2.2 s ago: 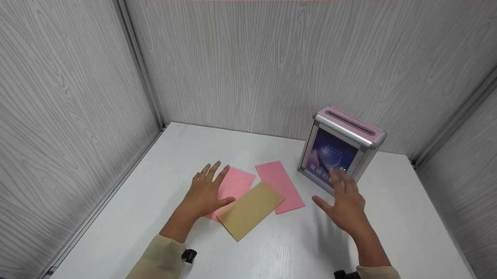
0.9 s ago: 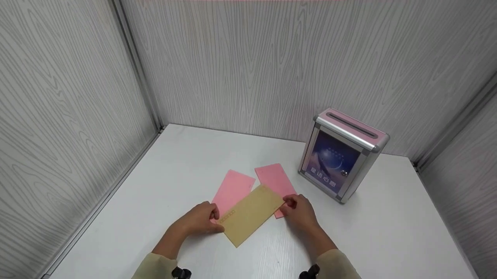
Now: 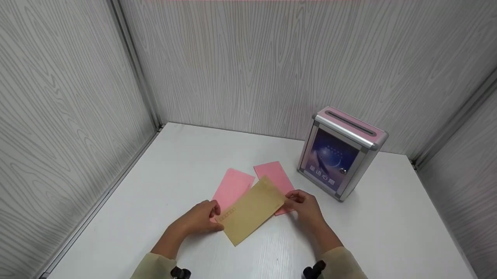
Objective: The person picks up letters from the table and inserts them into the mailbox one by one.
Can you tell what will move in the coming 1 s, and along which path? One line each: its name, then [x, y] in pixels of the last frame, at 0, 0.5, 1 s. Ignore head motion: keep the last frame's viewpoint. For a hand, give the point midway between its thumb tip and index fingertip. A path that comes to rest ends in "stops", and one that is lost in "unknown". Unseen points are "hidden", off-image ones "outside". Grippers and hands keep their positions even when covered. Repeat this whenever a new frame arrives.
brown envelope: [252, 211] [254, 209] [261, 199]
left hand: [218, 218] [219, 217] [226, 212]
right hand: [281, 195] [285, 190] [292, 180]

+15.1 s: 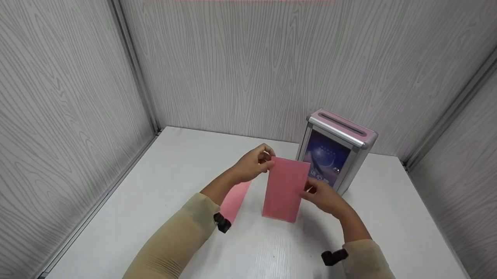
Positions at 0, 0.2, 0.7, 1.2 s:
pink envelope: [285, 189] [288, 191] [295, 194] [300, 187]
left hand: [272, 157] [275, 157] [283, 160] [285, 158]
right hand: [294, 187] [302, 177] [313, 169] [318, 163]

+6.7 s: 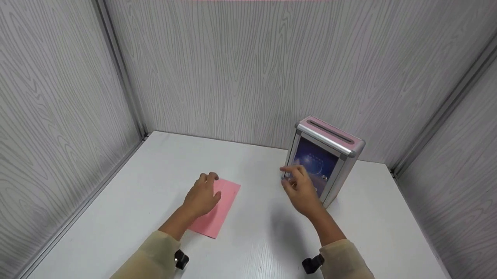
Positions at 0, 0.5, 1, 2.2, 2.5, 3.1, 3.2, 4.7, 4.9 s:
pink envelope: [219, 209] [219, 209] [219, 209] [219, 209] [217, 207] [217, 207] [218, 207] [224, 202] [226, 200]
left hand: [217, 182] [197, 214] [196, 217] [195, 219] [196, 220] [197, 221] [197, 221] [196, 210] [197, 207]
right hand: [277, 171] [263, 181] [254, 183] [238, 190] [238, 190] [241, 188] [242, 186] [252, 183] [254, 180]

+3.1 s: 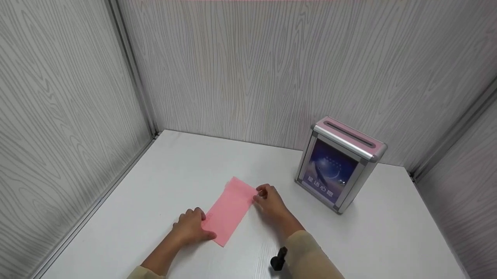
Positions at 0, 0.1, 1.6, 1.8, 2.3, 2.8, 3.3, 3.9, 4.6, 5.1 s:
pink envelope: [229, 211] [230, 211] [237, 206] [238, 204] [251, 198] [267, 192] [284, 191] [291, 202] [297, 193] [302, 191]
left hand: [208, 224] [208, 224] [208, 213] [209, 210] [221, 212] [237, 212] [252, 209] [273, 167] [283, 161] [286, 158]
right hand: [252, 190] [254, 189] [264, 185] [266, 182] [278, 173] [294, 163] [308, 158] [311, 165] [316, 169] [323, 166]

